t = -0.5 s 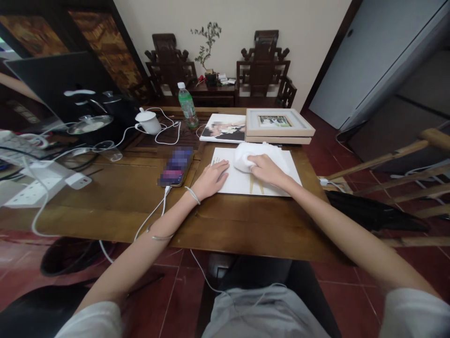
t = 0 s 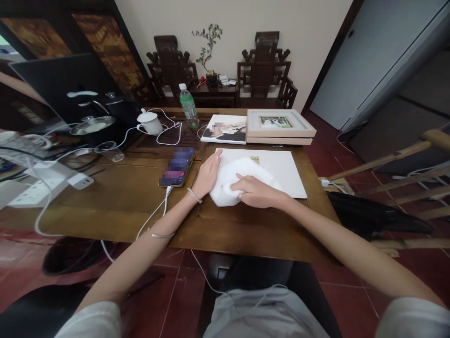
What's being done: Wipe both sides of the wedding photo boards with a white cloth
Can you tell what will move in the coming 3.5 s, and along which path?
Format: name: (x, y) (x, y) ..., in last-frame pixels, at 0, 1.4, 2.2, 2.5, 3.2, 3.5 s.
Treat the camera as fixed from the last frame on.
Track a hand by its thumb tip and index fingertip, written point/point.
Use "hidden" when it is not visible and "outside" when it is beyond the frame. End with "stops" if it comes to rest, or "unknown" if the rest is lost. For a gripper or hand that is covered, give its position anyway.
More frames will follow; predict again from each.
white cloth: (238, 180) (298, 191) (285, 163) (276, 161) (339, 223) (327, 188)
dark bridal photo board with white back: (256, 173) (256, 173) (251, 164) (246, 157) (281, 197) (261, 212)
left hand: (219, 157)/(224, 151) (224, 172)/(225, 164) (207, 143)/(215, 137) (207, 119)/(218, 110) (249, 215)/(258, 215) (231, 244)/(234, 246)
right hand: (244, 195)/(244, 195) (315, 205)/(318, 208) (287, 176)/(292, 180) (260, 194)/(262, 195) (318, 179)/(316, 187) (344, 170)/(335, 171)

